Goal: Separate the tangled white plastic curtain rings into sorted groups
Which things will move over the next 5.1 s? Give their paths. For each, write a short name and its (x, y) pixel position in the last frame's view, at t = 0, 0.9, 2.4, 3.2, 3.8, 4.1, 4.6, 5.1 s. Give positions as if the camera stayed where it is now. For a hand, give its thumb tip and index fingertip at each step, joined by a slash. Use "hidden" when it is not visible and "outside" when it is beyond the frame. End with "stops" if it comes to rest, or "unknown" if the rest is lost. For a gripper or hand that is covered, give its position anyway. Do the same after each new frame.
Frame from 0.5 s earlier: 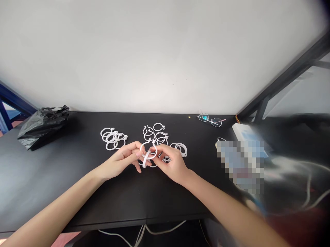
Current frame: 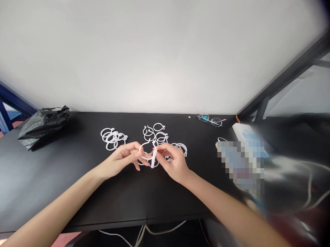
white plastic curtain ring: (147, 151) (140, 157) (144, 153) (144, 153) (127, 140) (121, 143) (123, 143) (126, 144)
white plastic curtain ring: (154, 158) (157, 152) hidden hidden (158, 156) stops
left hand: (142, 152)/(143, 157) (138, 149)/(131, 163) (146, 161)/(149, 145) (146, 158)/(148, 147) (130, 143)/(127, 137) (126, 146)/(120, 141) (127, 146)/(122, 140) (143, 160)/(140, 151)
right hand: (155, 153)/(153, 153) (162, 146)/(159, 147) (155, 154)/(152, 154) (156, 153)/(154, 155) (157, 153)/(154, 152) (157, 152)/(154, 153) (158, 152)/(153, 153) (150, 160)/(149, 156)

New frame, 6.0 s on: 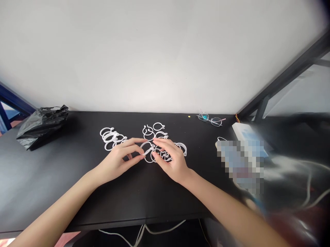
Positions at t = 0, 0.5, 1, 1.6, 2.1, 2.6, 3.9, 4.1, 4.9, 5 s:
white plastic curtain ring: (146, 148) (146, 150) (143, 154) (143, 152) (142, 152) (142, 153) (108, 137) stops
left hand: (143, 155)/(144, 157) (144, 158)/(145, 160) (144, 162)/(137, 157) (144, 159)/(146, 145) (144, 160)/(145, 145) (144, 160)/(145, 148) (111, 137)/(104, 139) (113, 135)/(107, 135) (145, 160)/(146, 163) (144, 159)/(146, 160)
right hand: (155, 153)/(151, 143) (154, 152)/(153, 152) (154, 154)/(151, 154) (154, 154)/(153, 155) (154, 155)/(154, 157) (154, 155)/(153, 159) (154, 155)/(151, 154) (155, 154)/(152, 155) stops

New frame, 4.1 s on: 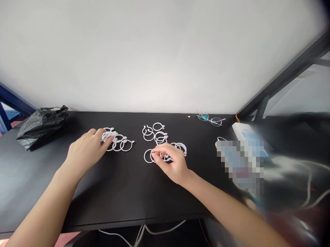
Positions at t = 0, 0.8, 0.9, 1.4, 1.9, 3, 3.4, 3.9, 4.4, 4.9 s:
white plastic curtain ring: (150, 156) (148, 154) (148, 152) (146, 149) (145, 149) (143, 152) (142, 153) (119, 134) (116, 137) (117, 139)
left hand: (113, 136)/(107, 135) (145, 160)/(146, 163) (144, 159)/(146, 161) (141, 155)/(145, 157) (143, 156)/(144, 142) (144, 159)/(144, 148) (144, 158)/(143, 147) (122, 138)/(116, 131) (120, 139)/(112, 139) (120, 141)/(111, 138)
right hand: (155, 155)/(152, 155) (158, 152)/(154, 153) (158, 151)/(154, 153) (156, 151)/(152, 143) (155, 153)/(153, 151) (156, 153)/(154, 158) (154, 154)/(151, 154) (154, 157)/(152, 153) (156, 155)/(152, 155) (157, 153)/(153, 155)

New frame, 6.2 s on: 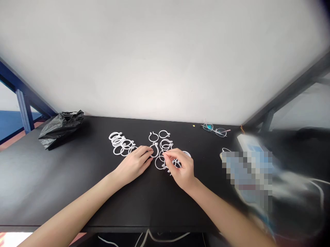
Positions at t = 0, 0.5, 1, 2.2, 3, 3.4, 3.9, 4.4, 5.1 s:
white plastic curtain ring: (153, 150) (152, 165) (151, 162) (151, 160) (152, 160) (146, 150) (126, 142) (127, 143) (137, 139)
left hand: (151, 157)/(155, 153) (156, 167)/(157, 165) (154, 165)/(155, 158) (155, 164)/(153, 150) (155, 163)/(153, 152) (148, 154)/(146, 144) (129, 143)/(124, 137) (130, 144)/(125, 138) (155, 148)/(157, 141)
right hand: (167, 155)/(163, 157) (160, 161)/(156, 157) (160, 162)/(158, 161) (162, 161)/(161, 165) (162, 162)/(161, 167) (163, 161)/(161, 158) (165, 160)/(161, 160) (165, 160)/(161, 160) (169, 158)/(164, 159)

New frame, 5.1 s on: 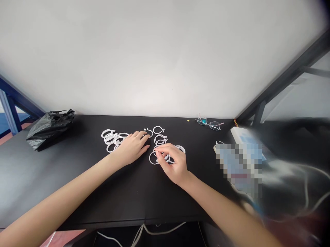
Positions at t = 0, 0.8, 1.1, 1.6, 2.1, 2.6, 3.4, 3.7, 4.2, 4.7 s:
white plastic curtain ring: (148, 133) (149, 142) (147, 146) (144, 149) (141, 151) (139, 157) (143, 153) (137, 146) (126, 141) (130, 139)
left hand: (148, 144)/(150, 138) (147, 148)/(148, 148) (145, 145)/(145, 148) (149, 152)/(152, 143) (150, 156)/(150, 148) (147, 159)/(145, 155) (150, 160)/(150, 151) (144, 150)/(143, 142) (135, 142)/(131, 138) (137, 142)/(136, 138)
right hand: (160, 153)/(155, 154) (160, 152)/(155, 148) (156, 153)/(152, 146) (153, 153)/(151, 151) (152, 156)/(151, 155) (149, 161)/(150, 164) (153, 156)/(152, 155) (155, 153)/(151, 155) (154, 154)/(151, 157) (150, 164)/(151, 167)

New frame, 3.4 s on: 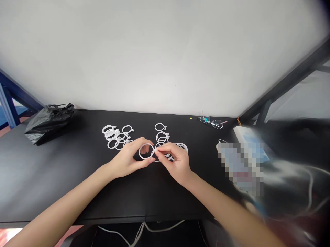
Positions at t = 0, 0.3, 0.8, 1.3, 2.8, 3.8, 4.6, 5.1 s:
white plastic curtain ring: (157, 156) (157, 156) (157, 156) (155, 156) (145, 136) (151, 146) stops
white plastic curtain ring: (146, 151) (140, 143) (128, 137) (132, 136) stops
left hand: (153, 158)/(153, 148) (147, 147)/(146, 138) (137, 139)/(133, 135) (139, 139)/(138, 135) (146, 140)/(145, 143) (153, 152)/(151, 152) (152, 153)/(154, 142) (153, 153)/(153, 143)
right hand: (157, 153)/(156, 153) (158, 151)/(154, 152) (157, 152)/(154, 154) (153, 161)/(153, 165) (160, 149)/(156, 148) (159, 149)/(156, 146) (159, 151)/(159, 152) (159, 152)/(158, 150)

